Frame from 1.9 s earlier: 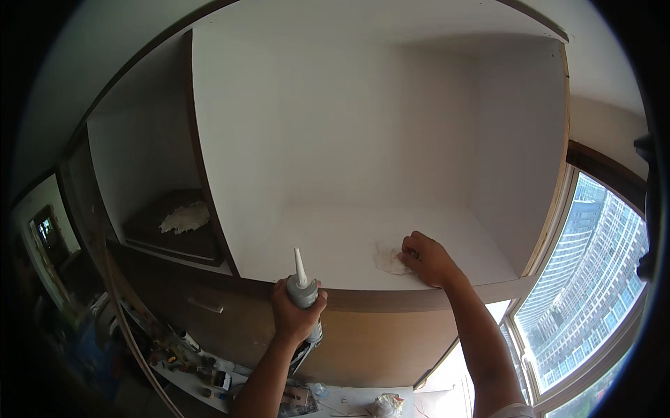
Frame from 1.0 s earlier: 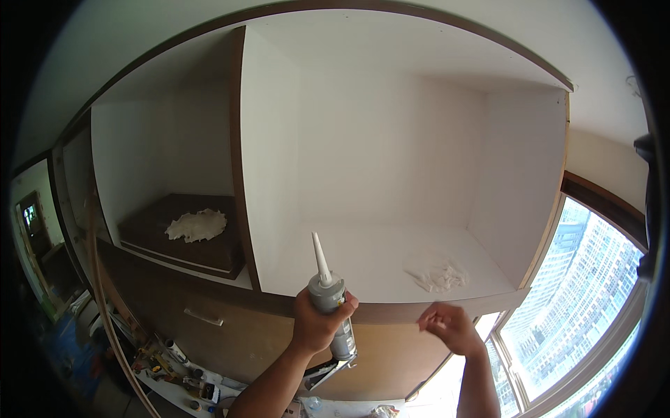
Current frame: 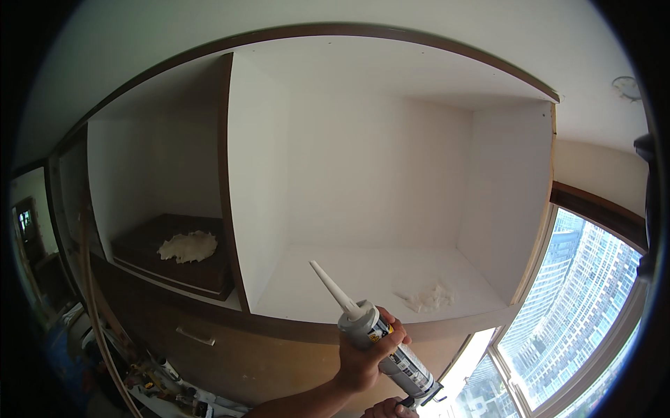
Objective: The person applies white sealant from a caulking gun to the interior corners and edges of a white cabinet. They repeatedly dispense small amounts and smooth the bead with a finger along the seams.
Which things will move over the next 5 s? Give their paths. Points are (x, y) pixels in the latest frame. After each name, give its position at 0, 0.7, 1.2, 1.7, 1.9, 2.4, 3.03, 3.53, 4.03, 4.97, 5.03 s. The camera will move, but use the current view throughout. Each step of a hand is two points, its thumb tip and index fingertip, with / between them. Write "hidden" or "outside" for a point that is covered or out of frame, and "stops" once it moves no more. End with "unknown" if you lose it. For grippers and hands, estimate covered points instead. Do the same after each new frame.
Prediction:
caulking gun with grey sealant tube: (392, 355) (393, 348) (381, 345) (341, 347) (332, 347) (319, 341) (304, 337) (286, 334) (271, 328) (264, 324) (264, 324)
left hand: (396, 336)/(387, 319) (400, 326)/(390, 313) (388, 320)/(375, 310) (365, 332)/(350, 327) (356, 330)/(338, 325) (341, 320)/(319, 316) (317, 324)/(307, 313) (297, 335)/(286, 322) (287, 341)/(269, 323) (280, 339)/(265, 323) (281, 339)/(268, 325)
right hand: (396, 401)/(392, 413) (404, 391)/(401, 407) (383, 394)/(371, 400) (359, 305)/(359, 284) (334, 292)/(333, 274) (324, 269)/(326, 257) (305, 143)/(296, 135) (289, 106)/(285, 100) (291, 100)/(291, 96) (304, 97)/(302, 94) (305, 97)/(303, 94)

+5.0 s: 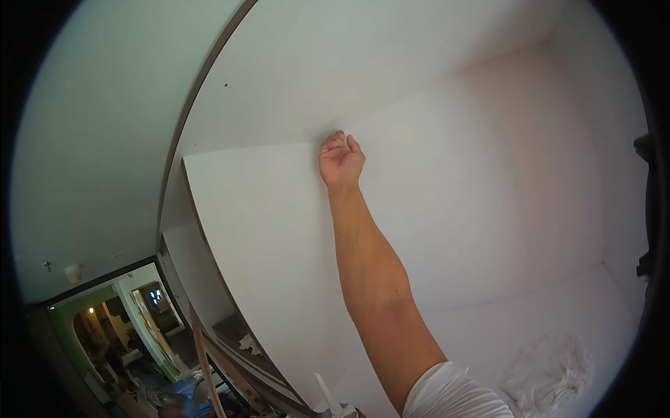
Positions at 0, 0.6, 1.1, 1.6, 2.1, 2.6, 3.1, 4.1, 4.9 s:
caulking gun with grey sealant tube: (341, 413) (345, 414) (362, 417) (378, 417) (382, 415) (381, 415) (384, 417) outside outside
left hand: outside/(349, 412) outside/(349, 408) outside/(368, 417) outside outside outside outside/(384, 416) outside/(384, 411) outside
right hand: (348, 137)/(343, 135) (380, 122)/(379, 120) (350, 156)/(355, 146) (335, 159)/(347, 136) (335, 155)/(340, 137) (345, 157)/(342, 145) (348, 153)/(338, 139) (541, 364)/(551, 341) (564, 375)/(575, 363)

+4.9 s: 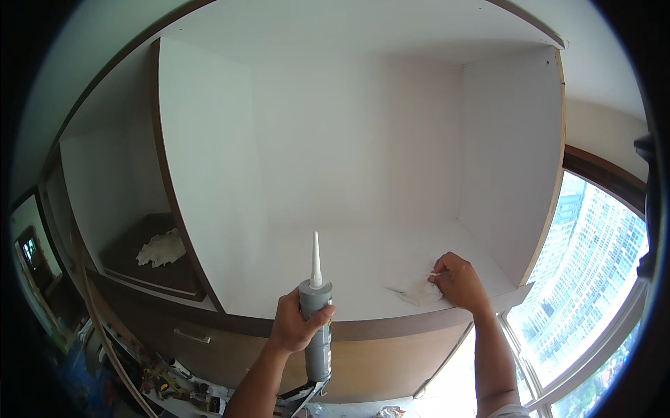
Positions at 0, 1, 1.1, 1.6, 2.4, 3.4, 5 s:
caulking gun with grey sealant tube: (317, 332) (323, 339) (324, 340) (331, 319) (358, 339) (377, 341) (334, 357)
left hand: (334, 310)/(326, 304) (346, 295)/(336, 288) (345, 294)/(336, 287) (339, 286)/(336, 277) (316, 311)/(347, 289) (381, 324)/(372, 303) (369, 348)/(345, 336)
right hand: (432, 281)/(439, 272) (438, 284)/(449, 276) (438, 282)/(451, 276) outside/(352, 413) (395, 402)/(378, 415) (401, 394)/(395, 410) (340, 318)/(338, 295)

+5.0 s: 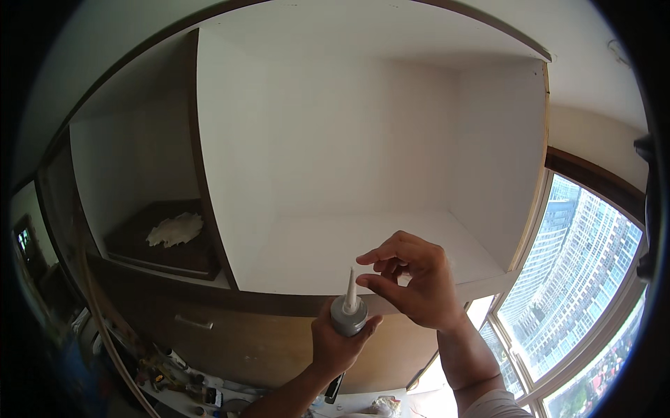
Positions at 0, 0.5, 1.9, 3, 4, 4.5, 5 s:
caulking gun with grey sealant tube: (347, 329) (338, 324) (303, 300) stops
left hand: (379, 319)/(356, 309) (369, 314)/(345, 305) (322, 305)/(307, 292) (320, 304)/(308, 291) stops
right hand: (362, 279)/(361, 258) (356, 263)/(355, 255) (326, 76)/(327, 60) (295, 75)/(315, 62) (342, 81)/(339, 69) (335, 74)/(343, 61) (300, 79)/(320, 61)

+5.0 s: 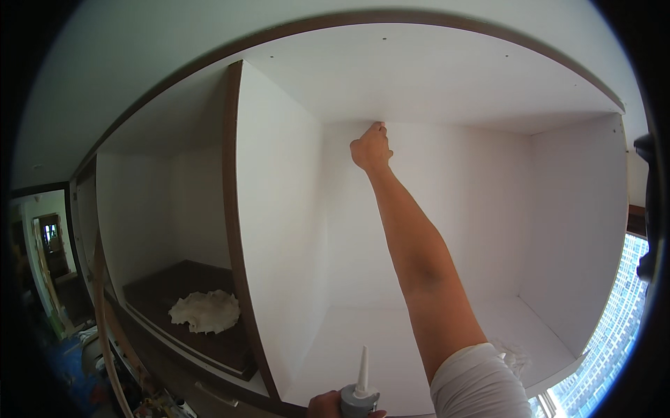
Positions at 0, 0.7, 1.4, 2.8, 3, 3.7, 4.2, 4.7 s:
caulking gun with grey sealant tube: (358, 404) (361, 405) outside outside outside outside outside outside
left hand: (374, 409)/(360, 398) (376, 409)/(363, 398) (375, 407)/(363, 406) (362, 393)/(354, 367) (372, 398)/(363, 372) outside/(414, 416) outside outside
right hand: (362, 145)/(384, 124) (364, 142)/(397, 125) (395, 249)/(389, 239) (433, 388)/(443, 378) (436, 390)/(451, 382) outside outside outside

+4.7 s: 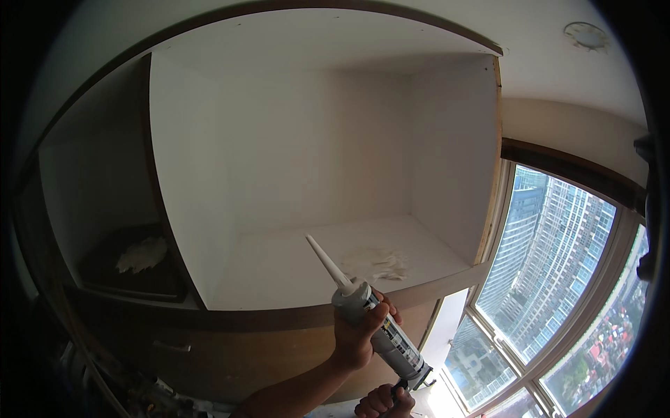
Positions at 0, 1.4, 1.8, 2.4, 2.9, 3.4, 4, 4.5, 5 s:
caulking gun with grey sealant tube: (384, 336) (345, 333) (333, 339) (318, 337) (296, 328) (285, 321) (289, 314) (291, 308) (290, 307)
left hand: (382, 308)/(378, 297) (360, 312)/(345, 307) (366, 331)/(339, 317) (349, 328)/(322, 316) (320, 310)/(298, 302) (303, 313)/(289, 309) (310, 315)/(286, 306) stops
right hand: (403, 383)/(389, 403) (377, 400)/(376, 394) (352, 307)/(352, 281) (332, 282)/(331, 270) (322, 197)/(322, 185) (309, 97)/(316, 83) (299, 82)/(309, 73) (287, 87)/(308, 71) (277, 91)/(296, 74)

